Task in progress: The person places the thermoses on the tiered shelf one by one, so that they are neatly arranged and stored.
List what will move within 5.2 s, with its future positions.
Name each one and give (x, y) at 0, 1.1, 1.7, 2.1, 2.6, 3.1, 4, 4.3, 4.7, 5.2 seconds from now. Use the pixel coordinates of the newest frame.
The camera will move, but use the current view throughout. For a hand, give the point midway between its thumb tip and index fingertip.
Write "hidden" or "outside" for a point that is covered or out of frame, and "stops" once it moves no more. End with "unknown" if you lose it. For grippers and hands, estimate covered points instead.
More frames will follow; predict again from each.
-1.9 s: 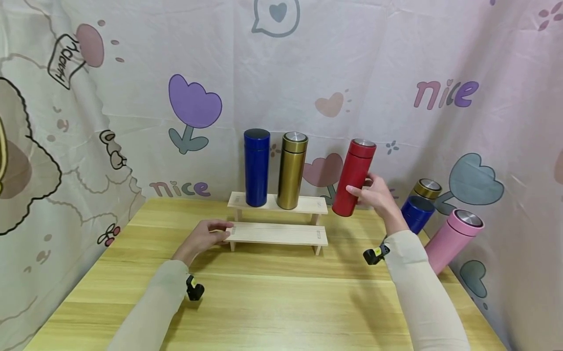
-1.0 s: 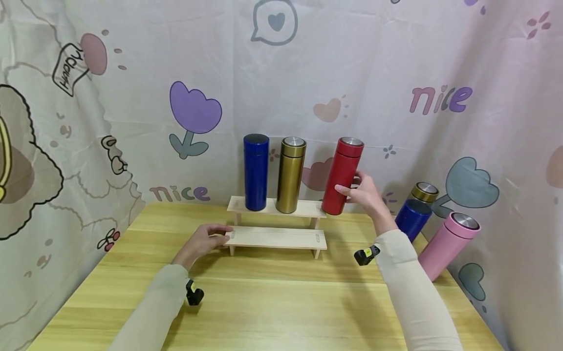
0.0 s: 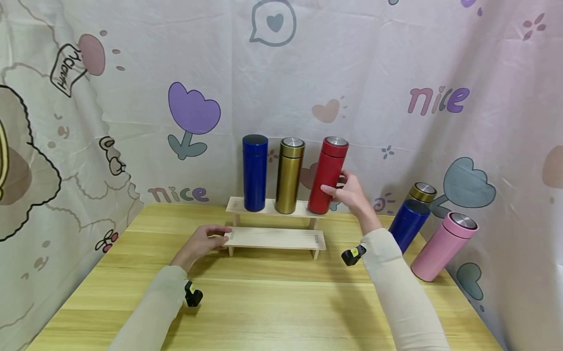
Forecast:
right hand: (323, 179) (317, 182) (316, 182) (316, 182) (316, 183) (317, 182) (327, 183) (336, 186) (347, 186) (370, 183)

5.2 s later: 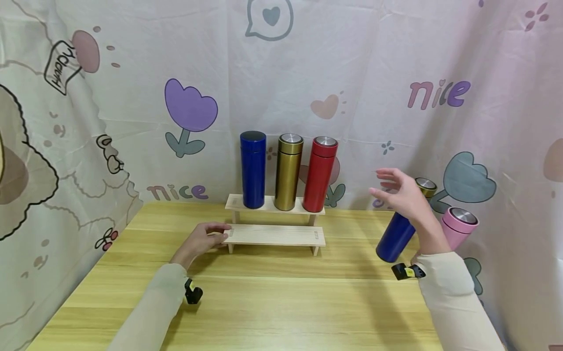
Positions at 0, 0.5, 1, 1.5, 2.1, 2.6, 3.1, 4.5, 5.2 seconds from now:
blue thermos: (398, 233) (398, 233) (398, 233) (398, 233) (398, 233) (398, 233) (400, 228) (390, 217) (373, 214)
right hand: (369, 180) (389, 182) (404, 187) (415, 195) (414, 213) (410, 221) (405, 227) (395, 211) (377, 205)

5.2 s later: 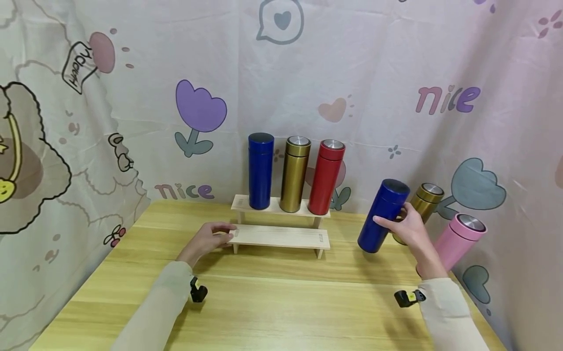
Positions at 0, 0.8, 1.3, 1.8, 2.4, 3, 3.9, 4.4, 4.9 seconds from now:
blue thermos: (382, 215) (368, 213) (359, 212) (351, 209) (343, 208) (332, 207) (311, 206) (297, 207) (285, 208)
right hand: (384, 209) (367, 206) (360, 203) (350, 200) (342, 199) (330, 198) (308, 200) (292, 201) (280, 202)

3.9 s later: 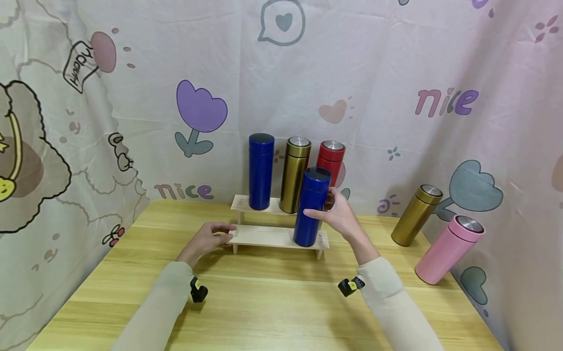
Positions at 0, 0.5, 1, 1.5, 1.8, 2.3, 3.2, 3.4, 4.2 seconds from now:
blue thermos: (311, 207) (297, 208) (286, 209) (276, 208) (272, 207) (266, 205) (260, 204) stops
right hand: (308, 200) (292, 201) (280, 202) (271, 202) (266, 201) (260, 199) (253, 198) stops

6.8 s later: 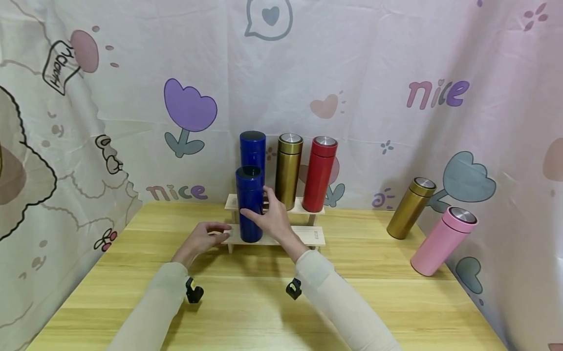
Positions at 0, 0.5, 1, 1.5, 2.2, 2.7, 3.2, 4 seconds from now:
right hand: (244, 198) (245, 198) (248, 198) (268, 197) (319, 184) (366, 176) (403, 170) (417, 175)

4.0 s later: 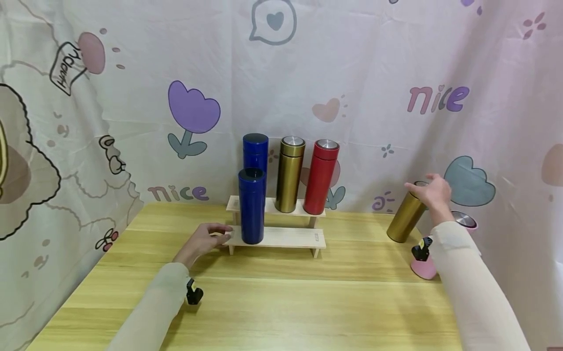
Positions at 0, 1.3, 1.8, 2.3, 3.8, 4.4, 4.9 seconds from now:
gold thermos: (409, 213) (397, 210) (383, 207) (374, 208) (342, 207) (333, 207) (324, 205)
right hand: (417, 179) (408, 187) (393, 182) (380, 180) (347, 178) (336, 178) (327, 175)

